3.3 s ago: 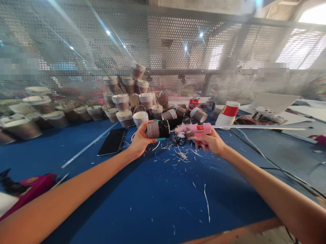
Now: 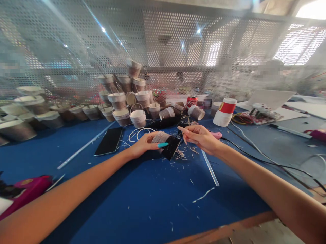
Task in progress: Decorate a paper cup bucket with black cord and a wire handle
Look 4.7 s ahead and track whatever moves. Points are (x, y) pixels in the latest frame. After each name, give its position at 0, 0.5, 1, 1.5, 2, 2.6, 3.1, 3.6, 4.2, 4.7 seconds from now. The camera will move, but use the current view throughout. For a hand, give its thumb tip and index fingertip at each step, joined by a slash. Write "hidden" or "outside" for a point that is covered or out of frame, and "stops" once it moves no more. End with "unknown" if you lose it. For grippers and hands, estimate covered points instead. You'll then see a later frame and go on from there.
paper cup wrapped in grey and black cord: (167, 144) (167, 146) (168, 145) (169, 146) (168, 144) (170, 146) (170, 146) (169, 147) (165, 137) (164, 134)
left hand: (163, 147)/(169, 138) (161, 150)/(169, 138) (161, 153)/(168, 137) (162, 158)/(169, 136) (161, 157)/(167, 133) (163, 154)/(168, 136) (161, 156)/(167, 135) (160, 157)/(165, 137) (160, 143)/(159, 133) (161, 145)/(159, 126)
right hand: (183, 130)/(186, 141) (180, 133)/(185, 142) (179, 135)/(185, 143) (179, 136)/(187, 143) (182, 131)/(190, 139) (181, 132)/(188, 139) (181, 133)/(187, 140) (179, 134)/(186, 142) (198, 115)/(207, 123) (195, 117)/(195, 130)

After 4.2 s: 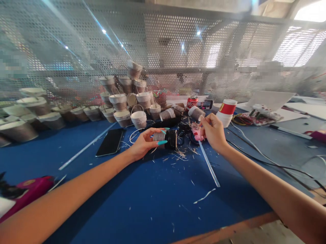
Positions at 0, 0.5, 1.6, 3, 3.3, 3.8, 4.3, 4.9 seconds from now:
paper cup wrapped in grey and black cord: (166, 138) (164, 135) (159, 130) stops
pink hot glue gun: (199, 134) (199, 134) (197, 119) (197, 125) (197, 126) (195, 126) (194, 127) (203, 130)
left hand: (161, 144)/(160, 134) (162, 146)/(159, 127) (158, 143)/(152, 125) (160, 142)/(153, 125) (159, 142)/(152, 125) (158, 141)/(150, 124) stops
right hand: (199, 116)/(207, 124) (196, 118)/(195, 130) (202, 123)/(204, 126) (186, 130)/(186, 131) (186, 131)/(186, 131) (186, 132)/(187, 133) (184, 133)/(186, 134) (204, 134)/(212, 127)

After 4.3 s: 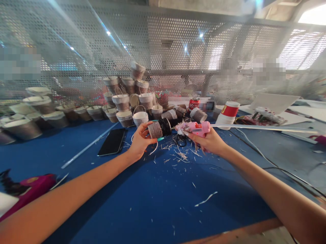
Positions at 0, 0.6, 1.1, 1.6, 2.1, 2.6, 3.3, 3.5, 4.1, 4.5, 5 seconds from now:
paper cup wrapped in grey and black cord: (159, 128) (159, 129) (165, 135) (169, 139) (172, 144) (174, 145) (175, 147) stops
pink hot glue gun: (197, 129) (205, 132) (202, 142) stops
black cord: (180, 139) (180, 139) (182, 139) (184, 138) (185, 136) (185, 136) (186, 134) (185, 135) (185, 134) (185, 134) (187, 132)
left hand: (160, 141)/(152, 124) (158, 140)/(154, 124) (158, 146)/(161, 128) (163, 150)/(164, 132) (167, 155)/(169, 136) (167, 157)/(170, 136) (167, 158)/(171, 138) (167, 161)/(172, 140) (166, 160)/(171, 140) (166, 160)/(170, 141) (167, 157)/(170, 142)
right hand: (186, 135)/(188, 135) (206, 136)/(214, 129) (185, 137)/(182, 131) (185, 137)/(190, 148) (185, 135)/(188, 143) (184, 134)/(189, 142) (185, 133)/(190, 142) (185, 132)/(193, 140) (184, 133)/(191, 141) (184, 135)/(191, 141) (190, 126)/(192, 137)

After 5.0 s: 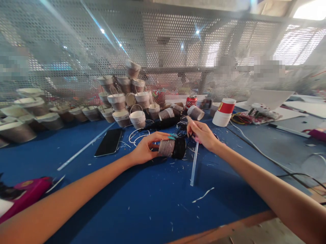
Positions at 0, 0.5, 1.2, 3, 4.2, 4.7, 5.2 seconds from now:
paper cup wrapped in grey and black cord: (172, 148) (166, 134) (157, 125) stops
pink hot glue gun: (198, 139) (198, 139) (198, 139) hidden (196, 124) stops
black cord: (183, 130) (183, 133) (181, 134) (179, 138) stops
left hand: (164, 155)/(167, 140) (162, 146)/(160, 131) (157, 136)/(148, 124) (155, 135)/(149, 121) stops
right hand: (187, 124)/(189, 135) (196, 118)/(191, 125) (190, 125)/(188, 131) unknown

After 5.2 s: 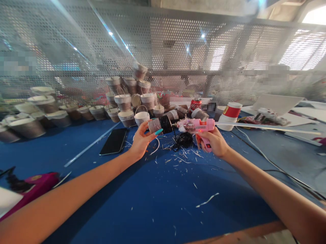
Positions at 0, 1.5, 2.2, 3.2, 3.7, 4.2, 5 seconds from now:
paper cup wrapped in grey and black cord: (160, 125) (165, 132) (172, 140) (175, 145) stops
pink hot glue gun: (201, 127) (226, 139) stops
left hand: (158, 134)/(152, 121) (161, 137)/(160, 125) (169, 147)/(169, 132) (167, 152)/(171, 135) stops
right hand: (196, 132)/(199, 139) (180, 145)/(185, 148) (187, 133)/(191, 143) (187, 136)/(192, 145) stops

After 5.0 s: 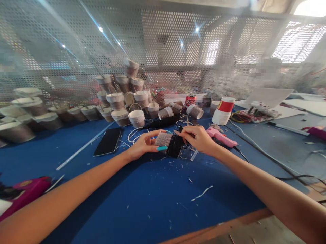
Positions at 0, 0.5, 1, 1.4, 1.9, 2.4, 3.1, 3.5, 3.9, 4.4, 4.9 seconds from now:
paper cup wrapped in grey and black cord: (169, 143) (164, 136) (153, 131) (133, 121) (135, 123) (146, 128) (155, 138) (155, 138) (156, 138) (155, 138) (155, 135)
left hand: (161, 150)/(166, 133) (157, 136)/(160, 130) (142, 124)/(149, 127) (122, 124)/(132, 121) (125, 122)/(134, 120) (134, 124)/(139, 123) (148, 133)/(150, 128) (147, 133)/(150, 128) (148, 132)/(150, 128) (148, 131)/(151, 125) (146, 116)/(146, 110)
right hand: (179, 133)/(186, 142) (193, 119)/(192, 118) (205, 125)/(208, 121) (223, 129)/(229, 124) (187, 104)/(191, 94) (171, 108)/(171, 96) (185, 90)/(185, 79) (184, 95)/(183, 81) (185, 90)/(184, 86) (180, 101)/(180, 89) (179, 98)/(181, 89)

